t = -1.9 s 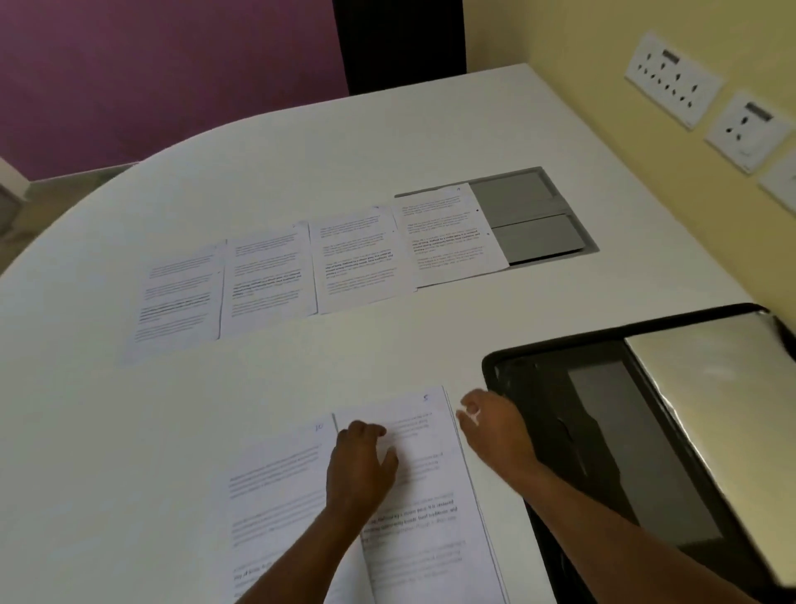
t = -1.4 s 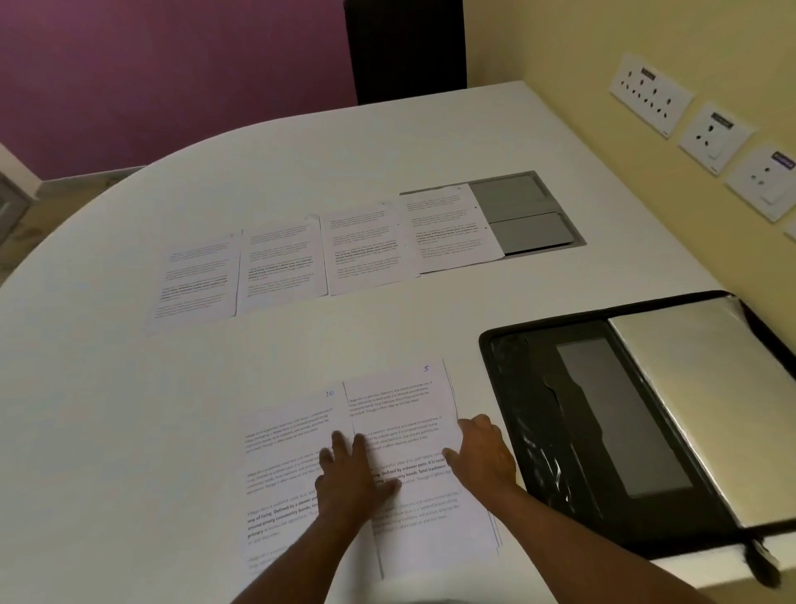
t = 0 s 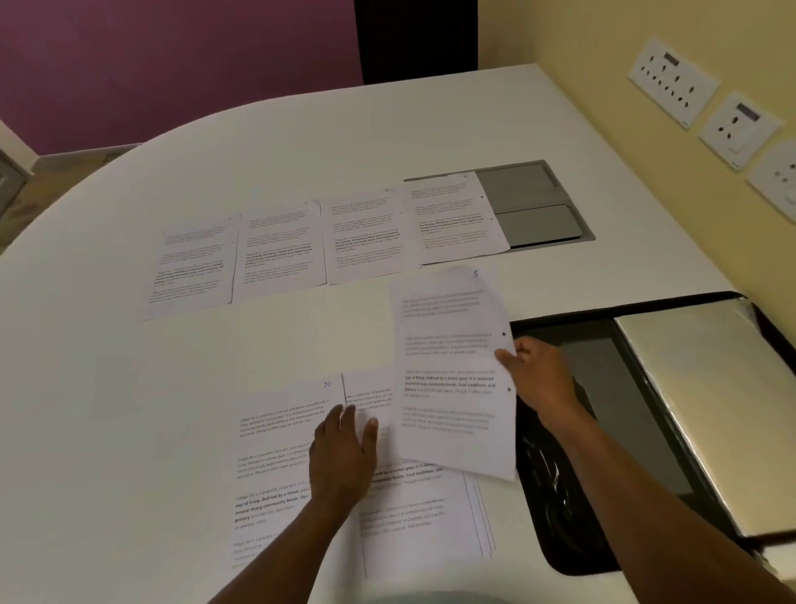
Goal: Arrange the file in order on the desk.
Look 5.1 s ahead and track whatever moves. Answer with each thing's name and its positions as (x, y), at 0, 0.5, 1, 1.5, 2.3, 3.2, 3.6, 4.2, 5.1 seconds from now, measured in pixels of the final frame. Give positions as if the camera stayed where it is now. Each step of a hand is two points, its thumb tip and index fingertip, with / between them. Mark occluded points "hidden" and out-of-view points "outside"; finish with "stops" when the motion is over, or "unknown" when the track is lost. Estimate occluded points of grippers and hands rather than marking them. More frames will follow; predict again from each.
printed sheet numbered 5: (454, 370) (510, 260) (541, 205) (533, 206) stops
printed sheet numbered 8: (417, 492) (417, 492) (417, 492) (417, 492) (417, 492) (417, 492) (400, 454) (387, 455) (401, 458)
printed sheet numbered 10: (289, 479) (289, 479) (289, 479) (289, 479) (289, 479) (289, 479) (288, 484) (321, 481) (323, 481)
left hand: (375, 417)/(352, 405) (449, 280)/(451, 284) (494, 211)/(487, 206) (496, 208)/(492, 197) (491, 264)/(476, 257) (354, 485)/(346, 463) (343, 475)/(348, 455) (381, 453)/(386, 477) (411, 477)/(381, 431)
right hand: (497, 351)/(499, 357) (562, 236)/(562, 241) (573, 175)/(575, 177) (561, 186)/(566, 185) (524, 241)/(535, 235) (446, 466)/(458, 444) (418, 461)/(426, 457) (394, 513)/(388, 453) (443, 467)/(460, 436)

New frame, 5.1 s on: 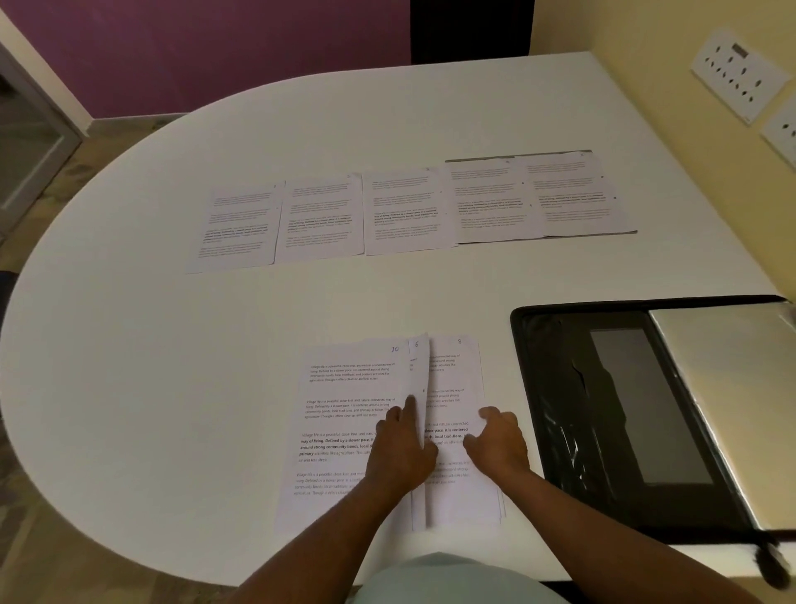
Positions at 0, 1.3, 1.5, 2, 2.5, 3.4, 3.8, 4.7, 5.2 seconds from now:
printed sheet numbered 6: (453, 426) (458, 434) (469, 432) (501, 382) (553, 316) (647, 230) (638, 200) (660, 188) (660, 190)
printed sheet numbered 8: (418, 430) (424, 421) (446, 407) hidden hidden hidden hidden hidden hidden
printed sheet numbered 10: (350, 433) (365, 428) (395, 426) (399, 427) (396, 391) stops
left hand: (434, 437)/(408, 393) (441, 422)/(432, 414) (481, 423)/(470, 410) (464, 428)/(448, 414) (512, 320)/(483, 310) (620, 211)/(611, 204) (617, 189)/(605, 171) (637, 217)/(619, 208) (569, 278)/(554, 266)
right hand: (465, 432)/(482, 406) (449, 402)/(464, 397) (460, 386)/(460, 405) (538, 345)/(543, 361) (622, 281)/(621, 294) (718, 194)/(711, 189) (659, 190)/(664, 192) (662, 205)/(666, 207) (611, 254)/(595, 264)

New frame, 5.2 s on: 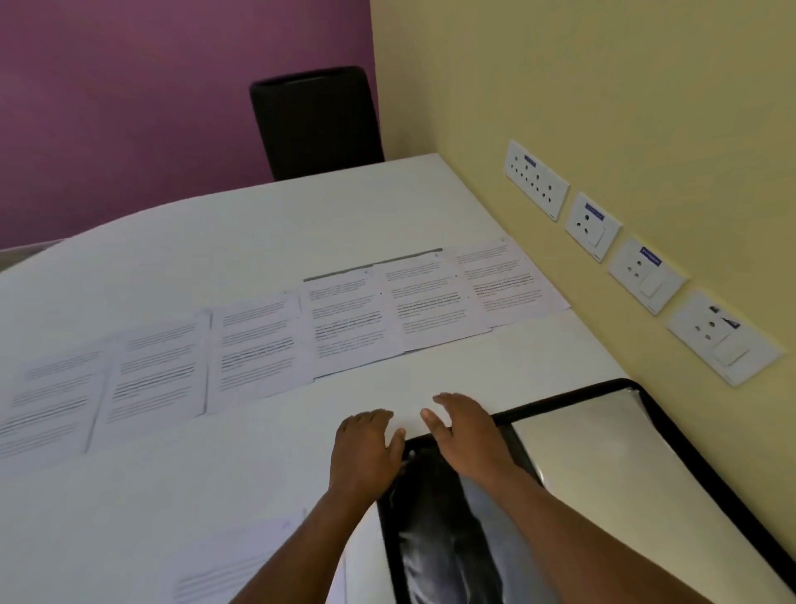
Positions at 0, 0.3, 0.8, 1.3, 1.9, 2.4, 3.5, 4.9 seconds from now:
printed sheet numbered 10: (230, 573) (230, 573) outside outside outside outside outside outside
left hand: (402, 428)/(392, 410) (308, 551)/(300, 519) outside outside outside outside outside outside
right hand: (426, 408)/(434, 397) (361, 530)/(377, 498) outside outside outside outside outside outside

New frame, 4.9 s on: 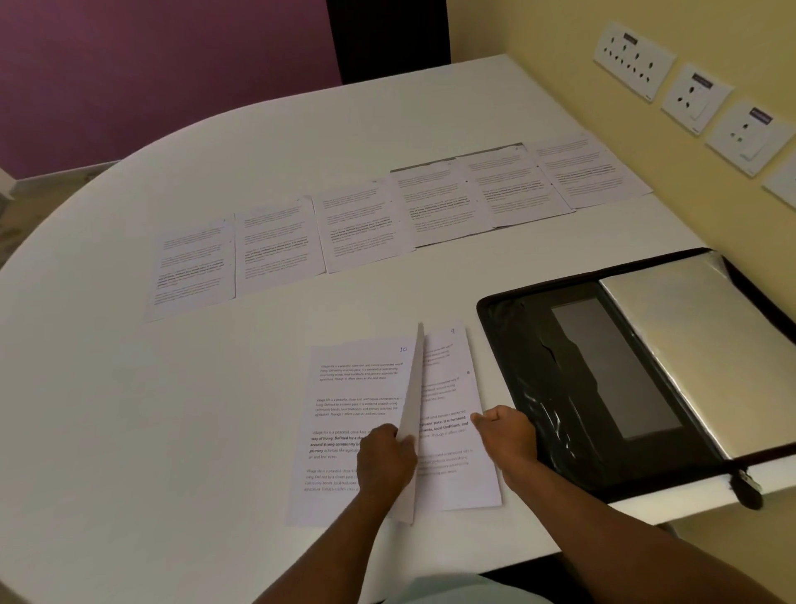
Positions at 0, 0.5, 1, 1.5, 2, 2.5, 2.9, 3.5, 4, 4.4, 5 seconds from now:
printed sheet numbered 7: (445, 421) (433, 426) (434, 425) (478, 355) (424, 260) (233, 308) (154, 368) (134, 400) (132, 400) (124, 394) (120, 398)
printed sheet numbered 8: (409, 423) (408, 423) (403, 425) (416, 426) (436, 445) stops
left hand: (409, 433)/(403, 447) (408, 410)/(407, 445) (407, 419)/(403, 434) (426, 418)/(407, 438) (367, 350)/(357, 345) (174, 379)/(167, 363) (86, 439)/(83, 431) (59, 464)/(54, 465) (112, 437)/(87, 448) (115, 425)/(84, 436) (227, 390)/(207, 388)
right hand: (473, 414)/(480, 426) (448, 411)/(444, 429) (446, 436)/(450, 444) (521, 340)/(529, 353) (481, 265)/(488, 277) (279, 306)/(287, 306) (191, 356)/(197, 353) (163, 389)/(171, 393) (159, 413)/(156, 387) (160, 403)/(155, 372) (254, 374)/(263, 342)

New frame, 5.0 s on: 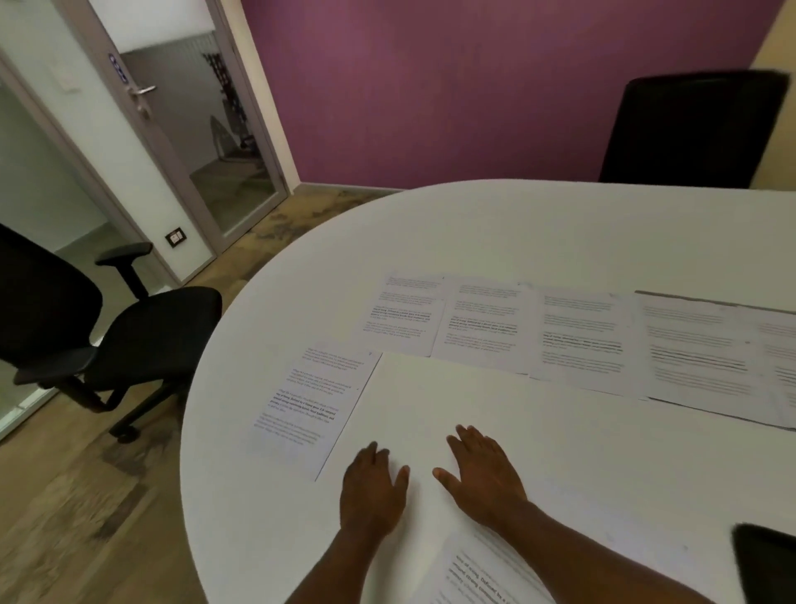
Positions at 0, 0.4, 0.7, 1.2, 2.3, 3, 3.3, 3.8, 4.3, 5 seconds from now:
printed sheet numbered 8: outside outside outside outside outside (571, 438) (473, 420) (427, 411) (428, 415) (446, 473)
printed sheet numbered 10: (479, 575) (479, 575) (479, 575) (479, 575) outside outside stops
left hand: (403, 462)/(384, 442) (472, 528)/(449, 491) (516, 590)/(494, 539) outside outside (466, 440)/(472, 451) (407, 430)/(409, 429) (372, 447)/(360, 431) (409, 471)/(401, 446) outside/(496, 585)
right hand: (437, 464)/(451, 428) (533, 561)/(525, 486) outside/(578, 550) outside outside (629, 432)/(630, 439) (514, 429)/(514, 438) (456, 429)/(468, 435) (505, 479)/(516, 478) outside

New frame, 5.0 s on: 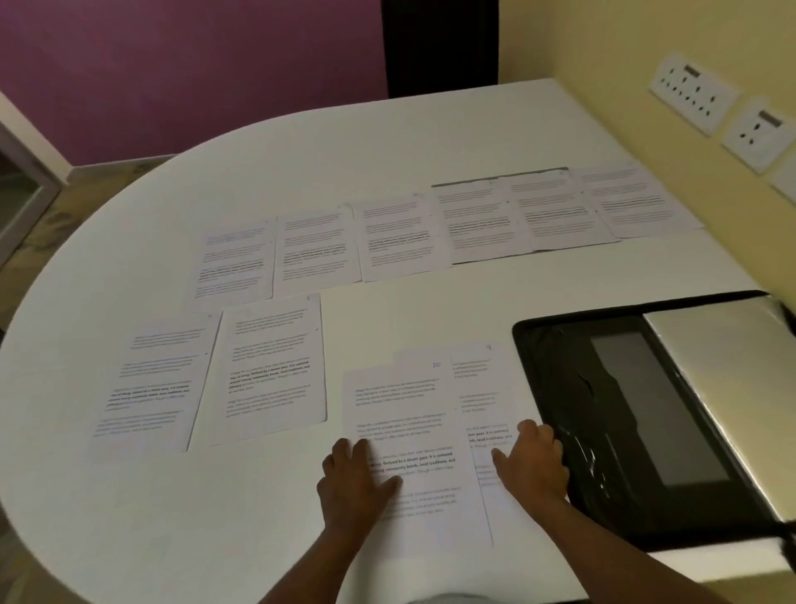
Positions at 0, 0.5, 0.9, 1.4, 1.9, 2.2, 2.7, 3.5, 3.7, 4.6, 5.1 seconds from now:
printed sheet numbered 9: (488, 430) (479, 429) (481, 424) (485, 369) (418, 344) (396, 341) (412, 342) (378, 346) stops
printed sheet numbered 10: (408, 458) (405, 455) (403, 454) (397, 391) (323, 404) (315, 403) (352, 377) (494, 335) (511, 322) (502, 317) (505, 317)
left hand: (401, 476)/(366, 442) (390, 481)/(341, 466) (384, 480)/(342, 468) (346, 408)/(347, 400) (278, 434)/(278, 428) (272, 431)/(273, 426) (306, 400)/(306, 393) (438, 345)/(441, 348) (459, 331)/(456, 343) (456, 334)/(435, 328) (481, 370)/(461, 358)
right hand: (491, 447)/(519, 429) (513, 443)/(518, 441) (517, 438)/(522, 438) (531, 380)/(531, 382) (459, 339)/(461, 341) (433, 333)/(435, 340) (431, 332)/(436, 352) (547, 332)/(548, 331) (560, 322)/(561, 322) (544, 314)/(555, 314) (542, 355)/(551, 348)

